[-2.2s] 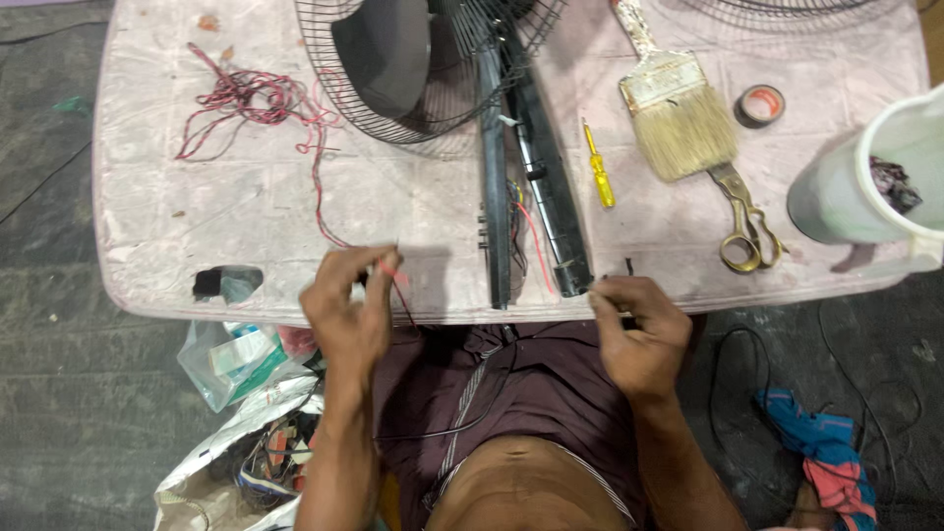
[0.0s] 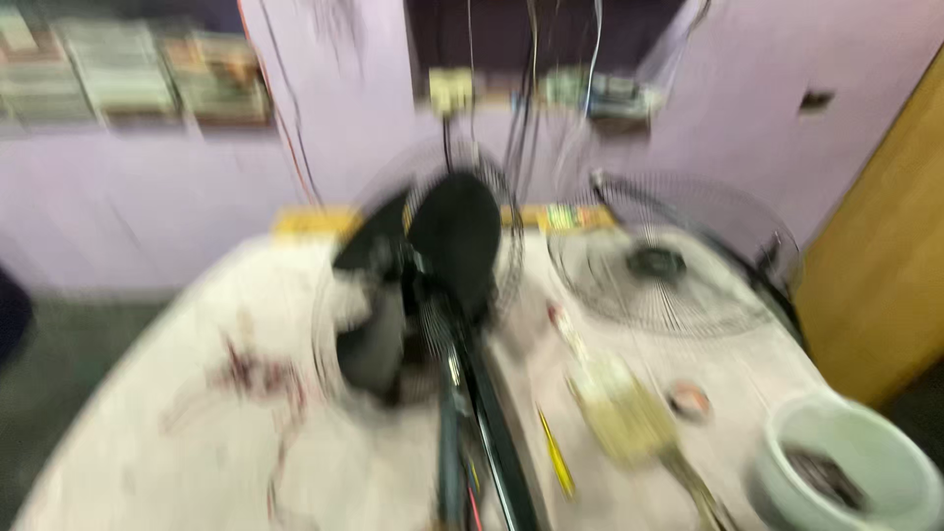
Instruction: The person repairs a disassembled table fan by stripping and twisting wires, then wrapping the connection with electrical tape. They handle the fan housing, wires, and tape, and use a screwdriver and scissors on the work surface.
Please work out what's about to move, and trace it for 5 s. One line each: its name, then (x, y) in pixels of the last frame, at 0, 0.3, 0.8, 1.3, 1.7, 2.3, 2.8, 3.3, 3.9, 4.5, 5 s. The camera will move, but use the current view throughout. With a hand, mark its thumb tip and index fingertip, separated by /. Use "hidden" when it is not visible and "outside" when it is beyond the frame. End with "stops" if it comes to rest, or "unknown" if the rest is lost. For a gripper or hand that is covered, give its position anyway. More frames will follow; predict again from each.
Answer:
red and black twisted wire: hidden (304, 392) (300, 395) (304, 392) (302, 400) (281, 410) (250, 425) (291, 418) (297, 407) (294, 406) (285, 410)
short red fan lead wire: (474, 506) (499, 497) (491, 499) (487, 490) (484, 493) hidden hidden hidden (507, 478) hidden hidden
right hand: (499, 484)/(498, 473) outside outside outside/(523, 528) outside/(525, 519) outside/(515, 525) (529, 466)/(532, 441) (525, 497)/(525, 473) (520, 490)/(522, 470) (521, 477)/(523, 494) (515, 469)/(523, 486)

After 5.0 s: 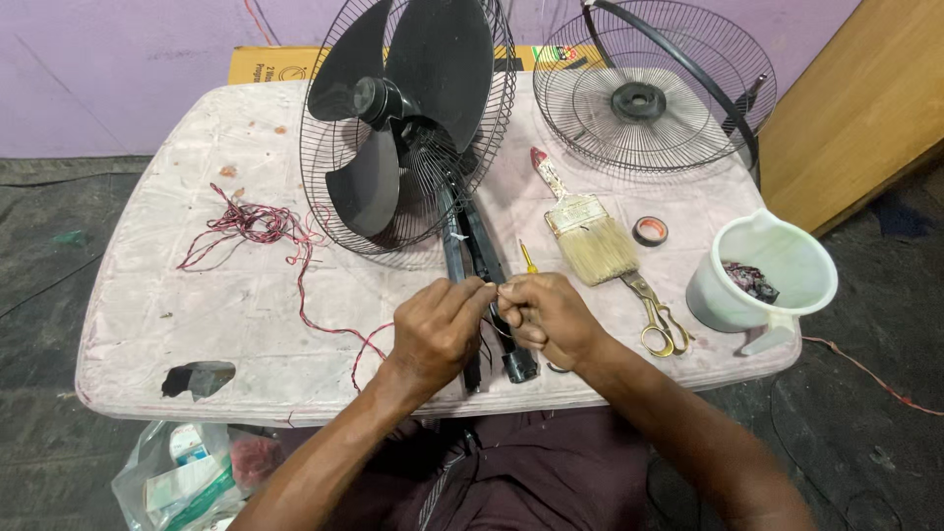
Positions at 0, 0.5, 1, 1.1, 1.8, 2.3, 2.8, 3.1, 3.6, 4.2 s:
red and black twisted wire: (268, 224) (266, 217) (277, 202) (275, 198) (276, 204) (273, 206) (273, 205) (281, 197) stops
short red fan lead wire: hidden (488, 288) (491, 276) (491, 275) (493, 279) (492, 285) (494, 284) (495, 274) (492, 243) (490, 210)
left hand: (472, 300)/(484, 284) (479, 286)/(484, 279) (483, 278)/(484, 270) (482, 278)/(484, 271) (481, 281)/(484, 269) (483, 287)/(485, 276) (484, 283)/(488, 270) (488, 279)/(489, 268) (481, 272)/(485, 255) (484, 218)/(484, 205)
right hand: (504, 291)/(509, 307) (498, 287)/(504, 286) (500, 286)/(509, 269) (500, 279)/(506, 273) (500, 283)/(506, 293) (505, 284)/(508, 282) (506, 284)/(505, 285) (504, 278)/(510, 267) (505, 262)/(498, 268) (493, 219)/(493, 202)

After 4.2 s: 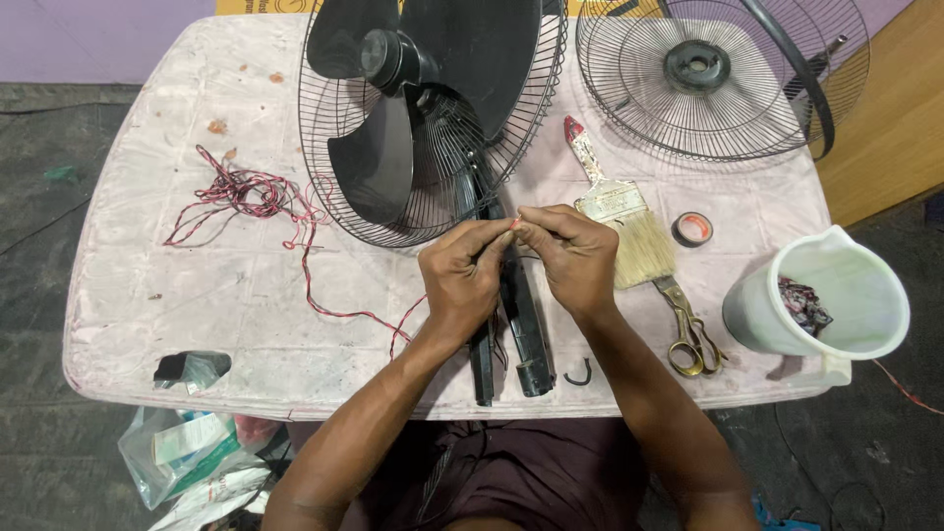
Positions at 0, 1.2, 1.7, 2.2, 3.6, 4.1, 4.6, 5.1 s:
red and black twisted wire: (263, 195) (255, 188) (270, 188) (264, 194) (259, 209) (250, 214) stops
short red fan lead wire: (516, 220) (509, 230) (505, 237) (501, 245) (474, 339) stops
left hand: (509, 233)/(511, 218) (509, 247)/(517, 247) (499, 265)/(515, 236) (499, 244)/(503, 232) (405, 257)/(417, 248) (389, 288)/(397, 278) (353, 274)/(365, 267) (368, 271)/(378, 264)
right hand: (519, 229)/(521, 208) (527, 240)/(523, 228) (535, 245)/(533, 245) (557, 246)/(556, 217) (504, 322)/(504, 315) (512, 270)/(490, 271) (501, 270)/(495, 261) (522, 243)/(512, 234)

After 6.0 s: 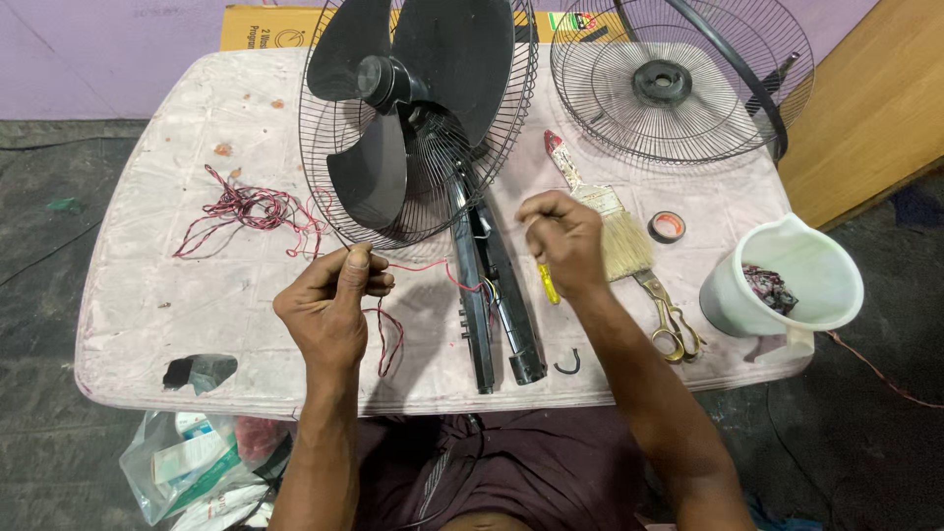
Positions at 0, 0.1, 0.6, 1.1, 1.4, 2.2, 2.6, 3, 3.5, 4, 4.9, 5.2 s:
red and black twisted wire: (265, 208) (268, 207) (267, 200) (257, 199) (253, 192) (263, 191) (261, 191) (251, 197) (269, 198) stops
short black fan lead wire: (509, 226) (516, 211) (529, 232) (505, 239) hidden hidden hidden hidden hidden hidden hidden (532, 292)
left hand: (361, 254)/(370, 245) (369, 254)/(377, 239) (450, 260)/(454, 241) (481, 255)/(488, 240) (487, 256)/(492, 241) (509, 287)/(507, 296) (523, 304)/(521, 302) (518, 289)/(510, 291) (509, 298)/(515, 283) (507, 297)/(509, 281) (513, 300)/(518, 282) (509, 301)/(519, 277)
right hand: (531, 219)/(522, 215) (547, 208)/(544, 195) (536, 244)/(525, 246) (509, 265)/(507, 260) (507, 265)/(508, 271) (532, 295)/(522, 273) (541, 300)/(539, 282) (537, 290)/(534, 292) (529, 289)/(530, 284) (519, 309)/(533, 281) (534, 296)/(524, 312) (537, 303)/(553, 284)

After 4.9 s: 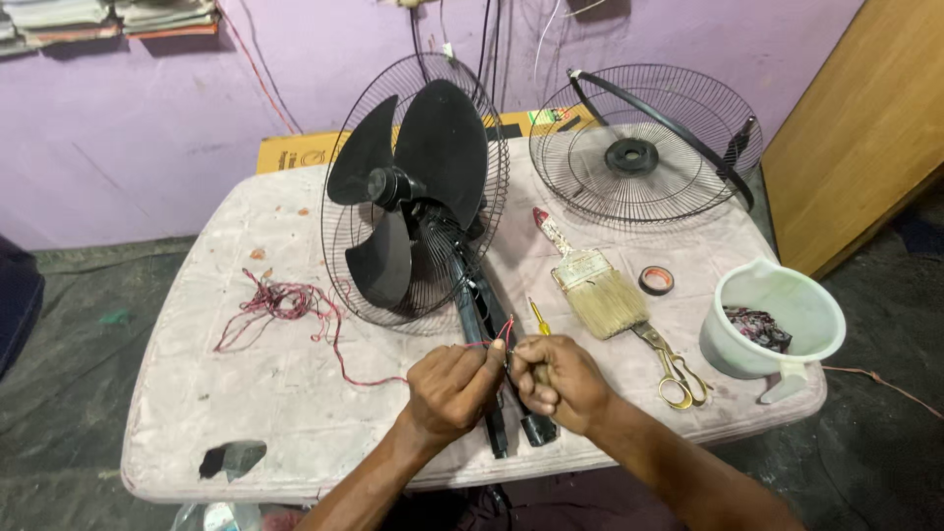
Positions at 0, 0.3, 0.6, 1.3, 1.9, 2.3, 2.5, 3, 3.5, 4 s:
short black fan lead wire: hidden (511, 348) (513, 347) (505, 345) (504, 323) (503, 311) (501, 301) (497, 281) stops
left hand: (497, 357)/(497, 341) (493, 359)/(496, 336) (498, 358)/(499, 338) (491, 355)/(491, 337) (499, 335)/(493, 327) (498, 321)/(494, 309) (496, 319)/(495, 304) (490, 292)/(491, 282) stops
right hand: (523, 353)/(517, 370) (518, 358)/(530, 339) (517, 360)/(520, 355) (523, 349)/(523, 353) (522, 329)/(523, 328) (512, 311)/(512, 307) (516, 308)/(513, 319) (511, 275)/(508, 295) (507, 292)/(505, 285) (515, 283)/(511, 263)

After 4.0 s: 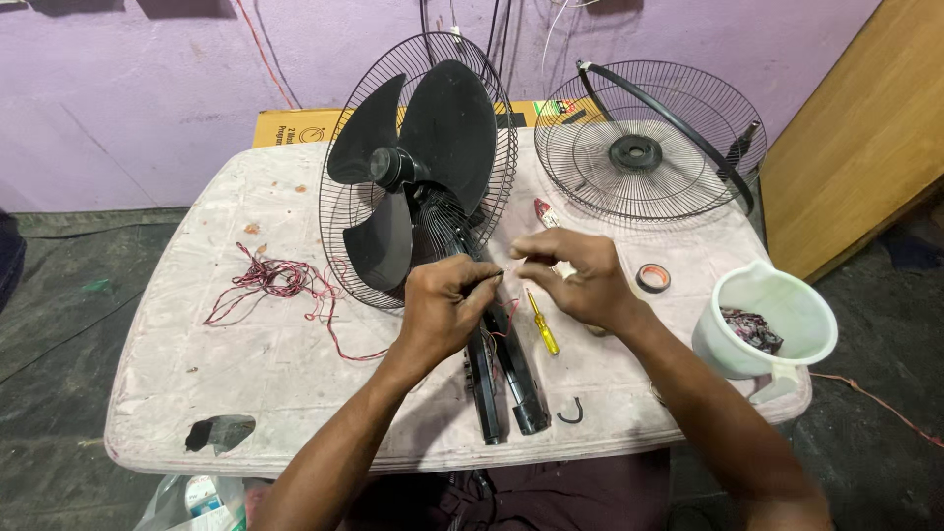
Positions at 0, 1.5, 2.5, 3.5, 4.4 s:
red and black twisted wire: (286, 279) (289, 280) (303, 268) (294, 271) (285, 276)
roll of black electrical tape: (653, 277) (653, 277) hidden (630, 231) (503, 276)
left hand: (494, 278)/(497, 268) (490, 276)/(495, 267) (449, 273)/(457, 269) (433, 281)/(438, 277) (496, 306)/(498, 293)
right hand: (521, 269)/(519, 249) (516, 277)/(514, 262) (605, 229)/(623, 226) (637, 244)/(632, 214) (507, 308)/(512, 268)

